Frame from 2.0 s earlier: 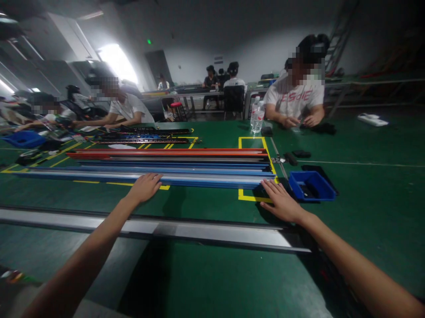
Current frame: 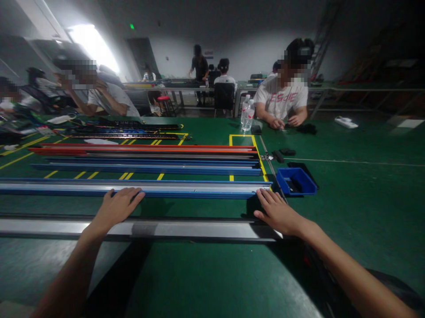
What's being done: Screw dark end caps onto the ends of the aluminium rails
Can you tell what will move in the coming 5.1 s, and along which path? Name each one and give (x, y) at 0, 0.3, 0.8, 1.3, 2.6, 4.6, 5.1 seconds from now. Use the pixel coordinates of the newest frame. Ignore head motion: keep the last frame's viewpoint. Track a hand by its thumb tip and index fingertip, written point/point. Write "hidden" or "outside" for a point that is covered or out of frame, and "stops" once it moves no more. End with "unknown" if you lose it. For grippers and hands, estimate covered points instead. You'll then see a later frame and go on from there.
blue-edged aluminium rail: (133, 188) (132, 190) (132, 194) (131, 197) (131, 206) (141, 205) (141, 205)
black-edged aluminium rail: (139, 229) (139, 229) (139, 229) (139, 229) (139, 229) (141, 232) (141, 214)
left hand: (141, 196)/(142, 192) (138, 200)/(141, 195) (135, 205)/(138, 199) (134, 208)/(136, 202) (127, 234)/(132, 219) unknown
right hand: (254, 211)/(254, 190) (254, 216)/(255, 195) (255, 225)/(257, 201) (256, 228)/(260, 205) (273, 245)/(276, 207) (282, 241)/(278, 216) (280, 227)/(277, 206)

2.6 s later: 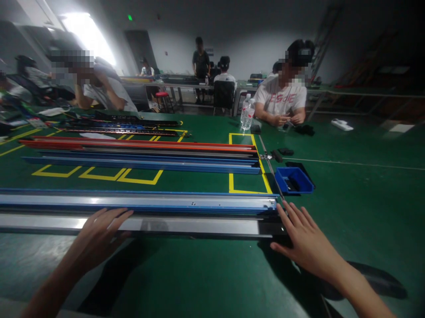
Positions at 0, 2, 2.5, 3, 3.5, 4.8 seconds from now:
blue-edged aluminium rail: (131, 201) (141, 200) stops
black-edged aluminium rail: (136, 224) (142, 227) (143, 210) (147, 194) (147, 182) (151, 171)
right hand: (271, 241)/(275, 205) (280, 237)/(277, 214) (279, 224)/(276, 204) (278, 209)/(278, 189) (269, 193)/(268, 177) (253, 183)/(255, 171)

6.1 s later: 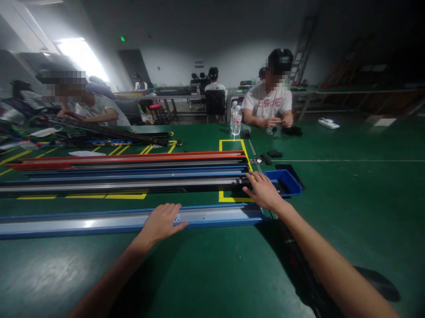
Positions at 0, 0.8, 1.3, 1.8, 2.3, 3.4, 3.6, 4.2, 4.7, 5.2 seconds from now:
blue-edged aluminium rail: (120, 219) (74, 248) (83, 250) stops
dark plastic end cap: hidden hidden hidden hidden hidden hidden (283, 180) (243, 203) (245, 204) (244, 207)
left hand: (186, 221)/(182, 208) (125, 248)/(131, 236) (134, 230)/(138, 219) (218, 226)/(212, 226) (216, 227)/(208, 229) (215, 235)/(207, 233) stops
right hand: (245, 187)/(245, 175) (281, 182)/(278, 179) (272, 190)/(275, 185) (274, 189)/(276, 184) (274, 188)/(278, 184) (274, 183)/(278, 181) (279, 180)/(279, 181) (241, 203)/(239, 201) (241, 203)/(243, 204) (239, 202)/(246, 206)

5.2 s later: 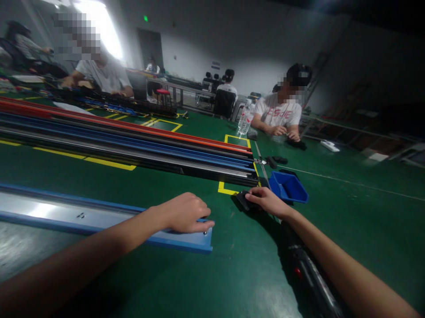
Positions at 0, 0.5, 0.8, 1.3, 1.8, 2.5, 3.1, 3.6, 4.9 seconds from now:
blue-edged aluminium rail: (41, 210) (41, 210) (41, 210) (41, 210) (41, 210) (21, 212) (43, 204) (60, 207) (42, 214)
dark plastic end cap: (247, 201) (244, 203) (244, 203) (240, 218) (231, 224) (212, 237) (215, 227) (218, 235) (207, 242)
left hand: (212, 225)/(201, 221) (212, 224)/(201, 220) (212, 225)/(200, 220) (211, 225)/(198, 221) (212, 225)/(198, 221) (213, 225)/(201, 220) (217, 223)/(214, 212) (217, 243)/(216, 229) (227, 219)/(226, 209)
right hand: (243, 194)/(248, 202) (243, 197)/(248, 204) (244, 196)/(250, 203) (240, 214)/(247, 218) (229, 227)/(223, 214) (211, 242)/(207, 230) (213, 241)/(207, 215) (300, 213)/(292, 205) (346, 309)/(312, 255)

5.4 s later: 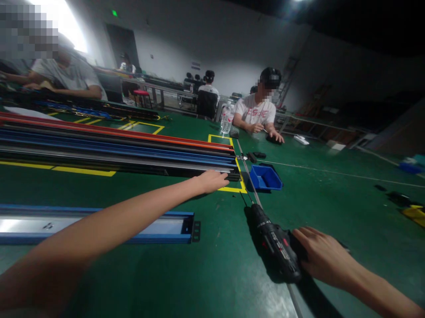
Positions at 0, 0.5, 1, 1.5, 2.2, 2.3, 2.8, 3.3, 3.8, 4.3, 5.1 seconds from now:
black cordless drill: (280, 247) (279, 251) (295, 207) (267, 203) (247, 209) stops
left hand: (220, 183)/(222, 186) (220, 183)/(219, 187) (202, 207)/(202, 210) (197, 224)/(195, 228) (193, 221)/(190, 227) (193, 217)/(192, 224) (187, 198)/(186, 197) (184, 190)/(183, 191) stops
right hand: (306, 254)/(294, 247) (307, 254)/(297, 249) (266, 225)/(261, 226) (262, 209)/(263, 221) (253, 219)/(252, 246) (253, 218)/(252, 246) (255, 233)/(247, 249) (257, 237)/(251, 252) (258, 237)/(252, 254) (258, 237)/(252, 254) (256, 238)/(241, 237)

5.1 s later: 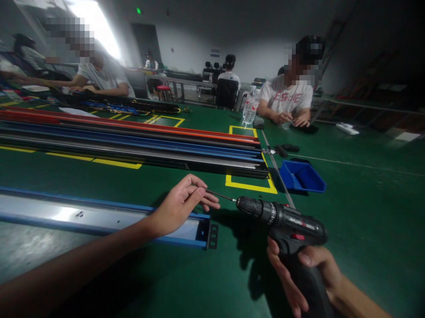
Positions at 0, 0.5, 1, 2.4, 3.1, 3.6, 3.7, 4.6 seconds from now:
blue-edged aluminium rail: (40, 209) (40, 209) (40, 209) (49, 194) (39, 193) (40, 194) (42, 193) (46, 194)
dark plastic end cap: (212, 235) (212, 235) (212, 235) (201, 214) stops
small dark screw: (207, 190) (204, 188) (203, 189) (207, 192) (203, 219) stops
left hand: (207, 188)/(204, 190) (209, 190)/(207, 190) (212, 195)/(209, 187) (197, 231)/(207, 208) (193, 227)/(208, 207) stops
right hand: (298, 257)/(276, 251) (303, 231)/(274, 241) (303, 257)/(283, 252) (304, 254)/(283, 247) (305, 257)/(283, 255) (301, 262)/(278, 258) stops

